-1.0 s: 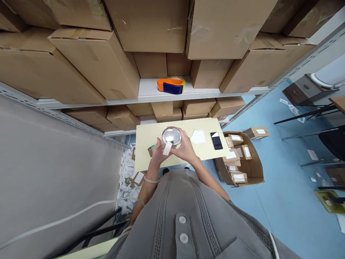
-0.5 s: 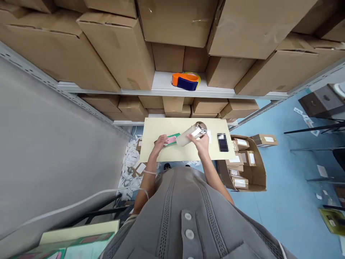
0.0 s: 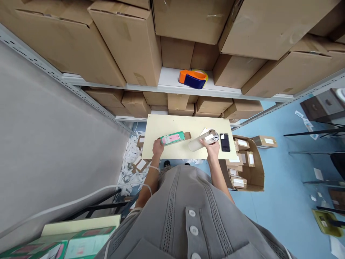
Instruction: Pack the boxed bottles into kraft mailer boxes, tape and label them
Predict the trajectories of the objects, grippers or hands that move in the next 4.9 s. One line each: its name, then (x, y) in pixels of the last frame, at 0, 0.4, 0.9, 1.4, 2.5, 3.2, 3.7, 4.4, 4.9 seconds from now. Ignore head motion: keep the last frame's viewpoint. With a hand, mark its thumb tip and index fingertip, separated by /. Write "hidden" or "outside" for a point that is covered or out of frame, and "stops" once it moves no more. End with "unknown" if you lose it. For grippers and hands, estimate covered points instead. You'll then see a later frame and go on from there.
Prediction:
cream bottle with silver cap: (204, 140) (206, 142) (206, 141) (192, 134) (176, 135) (168, 137) (179, 130) (176, 141) (177, 145)
green and white bottle carton: (173, 138) (173, 138) (170, 137) (172, 144) (168, 142) (163, 144) (165, 143) (166, 141) (168, 141)
left hand: (163, 144)/(162, 141) (164, 144)/(163, 142) (165, 143)/(165, 142) (168, 147)/(169, 147) (173, 146)/(169, 136) (170, 147)/(161, 136) (168, 145)/(166, 143) (162, 142)/(165, 142) (166, 136)/(169, 136)
right hand: (201, 139)/(209, 134) (203, 142)/(212, 136) (204, 141)/(213, 135) (191, 136)/(197, 128) (174, 141)/(176, 129) (166, 141)/(169, 129) (177, 133)/(183, 128) (171, 148)/(172, 135) (173, 152)/(170, 140)

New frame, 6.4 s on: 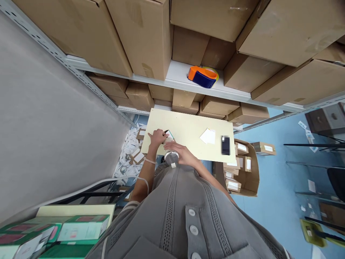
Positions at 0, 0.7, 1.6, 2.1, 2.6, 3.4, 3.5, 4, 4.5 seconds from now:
cream bottle with silver cap: (171, 155) (169, 153) (174, 132) (172, 136) stops
left hand: (169, 135)/(166, 138) (166, 137)/(173, 134) (165, 137)/(169, 131) (165, 137)/(169, 131) (166, 137)/(170, 131) (168, 144)/(168, 142) (168, 143)/(168, 142) (170, 138)/(169, 139) (169, 140)/(169, 141)
right hand: (174, 158)/(163, 150) (172, 158)/(161, 151) (170, 136)/(174, 126) (170, 141)/(171, 132) (172, 141)/(170, 131) (172, 139)/(170, 131) stops

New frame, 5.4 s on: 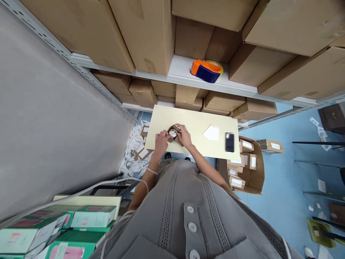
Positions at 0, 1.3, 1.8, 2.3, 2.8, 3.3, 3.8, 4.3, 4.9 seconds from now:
green and white bottle carton: (174, 135) (174, 134) (173, 134) (176, 135) (176, 136) (175, 136) (177, 135) (168, 121) (165, 116)
left hand: (165, 139)/(172, 138) (171, 136)/(173, 128) (167, 137)/(169, 132) (170, 136)/(170, 134) (171, 137)/(170, 136) (169, 135)/(169, 132) (169, 134)/(171, 129) (162, 122)/(162, 117) (158, 117)/(157, 112)
right hand: (178, 133)/(175, 125) (176, 131)/(175, 129) (172, 127)/(174, 129) (174, 128)/(176, 129) (175, 129)/(176, 130) (173, 128)/(177, 129) (177, 133)/(175, 137) (168, 119)/(167, 119) (168, 114)/(170, 115)

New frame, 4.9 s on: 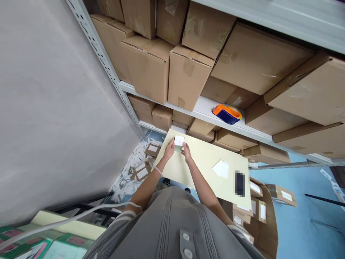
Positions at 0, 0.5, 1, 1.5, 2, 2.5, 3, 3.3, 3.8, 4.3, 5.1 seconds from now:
left hand: (174, 143)/(173, 138) (149, 169)/(144, 163) (154, 220)/(139, 215) outside unknown
right hand: (184, 143)/(184, 143) (214, 176)/(209, 174) (191, 170)/(187, 166) (164, 216)/(160, 208) outside unknown

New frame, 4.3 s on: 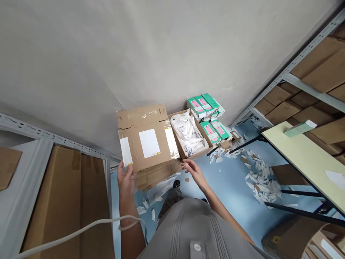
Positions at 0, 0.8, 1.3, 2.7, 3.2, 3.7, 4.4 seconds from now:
kraft mailer box with white labels: (148, 138) (284, 178) (321, 182) (322, 151) (322, 150) (324, 152) (326, 149)
left hand: (133, 164)/(126, 158) (264, 178)/(251, 163) (296, 166)/(287, 159) unknown
right hand: (186, 164)/(183, 161) (338, 238)/(307, 218) outside/(342, 212) outside/(343, 163) outside outside outside

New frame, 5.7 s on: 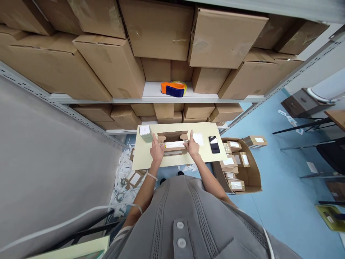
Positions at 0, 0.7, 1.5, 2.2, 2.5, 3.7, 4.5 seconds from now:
orange and blue tape dispenser: (174, 89) (174, 89) (174, 89) (170, 91) (182, 109) (182, 137) (168, 137)
left hand: (163, 144)/(154, 134) (162, 147)/(158, 140) (173, 148)/(172, 139) (172, 149)/(172, 139) (172, 149)/(171, 140) (174, 136)/(175, 136) (154, 139)/(153, 141)
right hand: (185, 143)/(190, 131) (186, 145)/(184, 138) (181, 105)/(181, 97) (175, 94)/(175, 91) (188, 108)/(185, 111) (190, 129)/(191, 140) (171, 128)/(175, 135)

